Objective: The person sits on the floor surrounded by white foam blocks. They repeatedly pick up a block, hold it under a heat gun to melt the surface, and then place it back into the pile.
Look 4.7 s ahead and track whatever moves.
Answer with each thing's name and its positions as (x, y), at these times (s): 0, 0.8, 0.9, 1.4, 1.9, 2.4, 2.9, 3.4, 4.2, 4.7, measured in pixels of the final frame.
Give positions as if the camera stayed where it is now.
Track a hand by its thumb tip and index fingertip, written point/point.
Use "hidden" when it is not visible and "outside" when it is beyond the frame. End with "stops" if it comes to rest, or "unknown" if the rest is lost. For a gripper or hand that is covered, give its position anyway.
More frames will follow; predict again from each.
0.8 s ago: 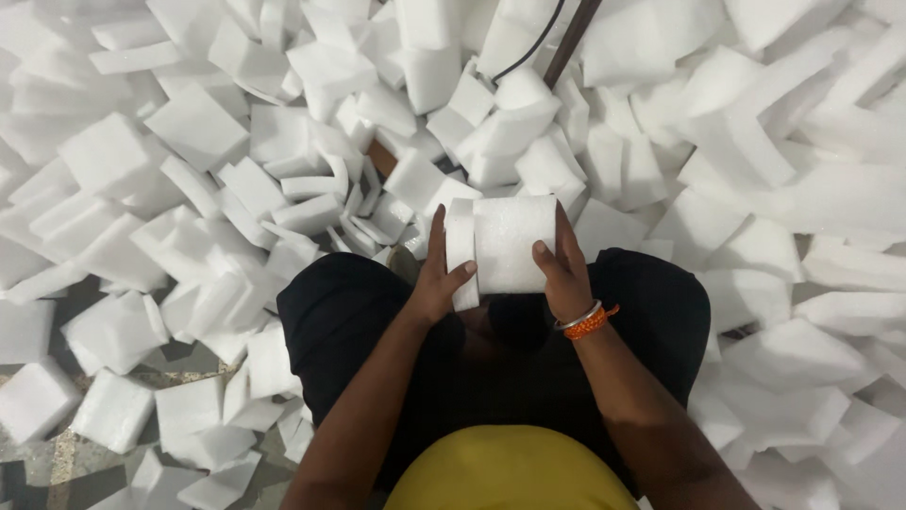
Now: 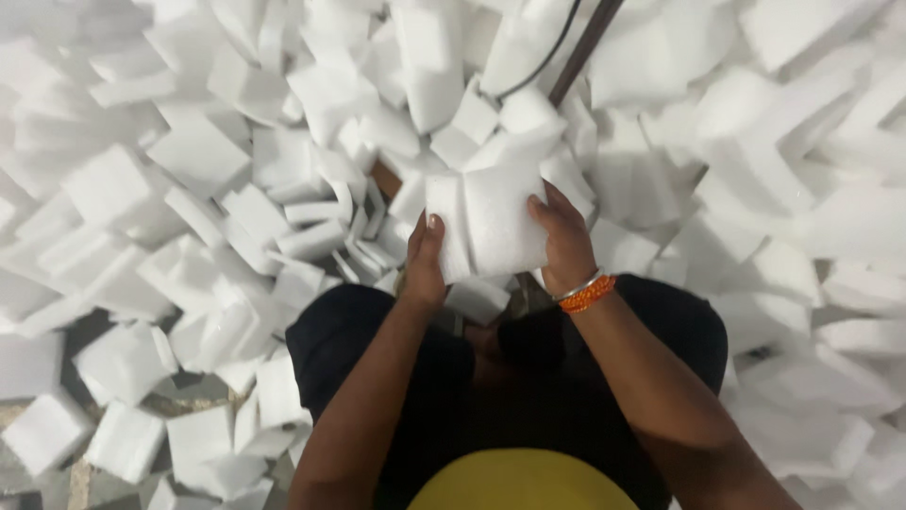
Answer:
white foam block with side slab: (488, 222) outside outside (473, 126) (501, 196) (503, 234) (502, 166) outside (476, 13) (489, 220)
left hand: (436, 217)/(446, 200) outside outside (411, 124)/(403, 80) (440, 200)/(433, 155) (482, 268)/(422, 186) (459, 188)/(430, 140) outside (411, 22)/outside (462, 281)/(409, 193)
right hand: (534, 202)/(520, 180) outside outside (509, 93)/(510, 58) (542, 176)/(541, 140) (579, 223)/(557, 175) (554, 165)/(557, 117) outside (521, 0)/outside (541, 199)/(538, 161)

